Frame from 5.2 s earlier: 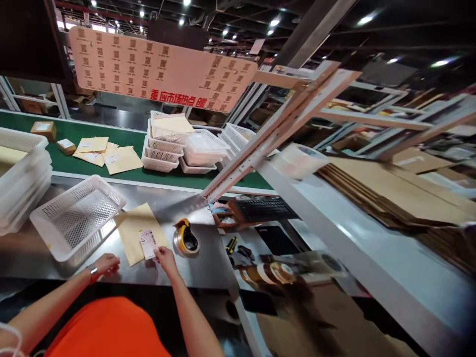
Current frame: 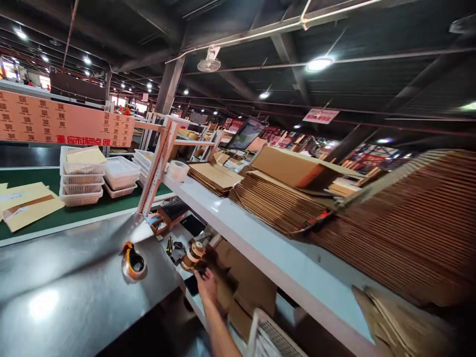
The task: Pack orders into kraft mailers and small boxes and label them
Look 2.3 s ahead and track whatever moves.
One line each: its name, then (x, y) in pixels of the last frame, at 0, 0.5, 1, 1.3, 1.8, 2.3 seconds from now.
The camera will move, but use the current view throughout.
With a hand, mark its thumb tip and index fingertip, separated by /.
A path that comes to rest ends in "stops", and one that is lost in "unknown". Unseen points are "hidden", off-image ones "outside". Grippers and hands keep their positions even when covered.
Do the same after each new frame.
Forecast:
bottle of amber tea: (193, 257) (196, 253) (170, 258) (145, 264) (108, 282) (109, 281)
right hand: (198, 272)/(202, 278) (196, 245)/(203, 244) unknown

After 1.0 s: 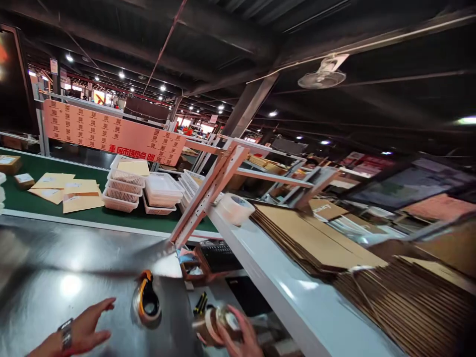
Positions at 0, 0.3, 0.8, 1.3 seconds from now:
bottle of amber tea: (185, 320) (149, 306) (101, 301) (102, 300)
left hand: (110, 338)/(119, 303) (137, 353)/(144, 280) (107, 321)/(115, 282) (110, 319)/(116, 283)

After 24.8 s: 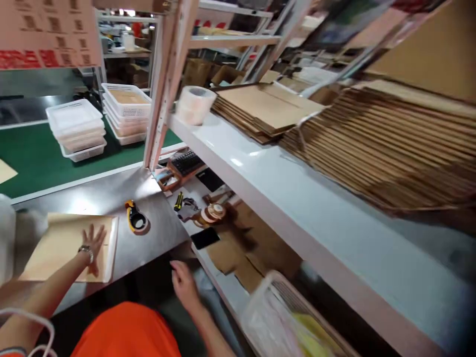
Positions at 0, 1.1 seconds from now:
left hand: (98, 279)/(107, 233) (103, 315)/(112, 273)
right hand: (179, 272)/(173, 264) (109, 237)/(108, 223)

